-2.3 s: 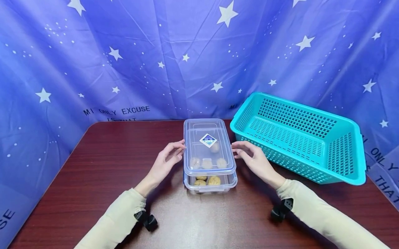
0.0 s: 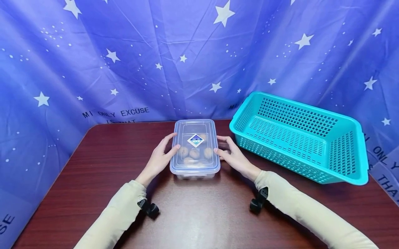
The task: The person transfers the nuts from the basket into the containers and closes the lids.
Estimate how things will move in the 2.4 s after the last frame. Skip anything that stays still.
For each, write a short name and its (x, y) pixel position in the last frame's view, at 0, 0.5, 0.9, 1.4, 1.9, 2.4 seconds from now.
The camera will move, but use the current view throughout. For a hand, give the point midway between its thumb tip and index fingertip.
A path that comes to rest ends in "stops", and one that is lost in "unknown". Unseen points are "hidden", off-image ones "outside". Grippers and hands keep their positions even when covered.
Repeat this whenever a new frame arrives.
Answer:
right hand: (219, 143) (218, 138) (215, 135) (215, 135) unknown

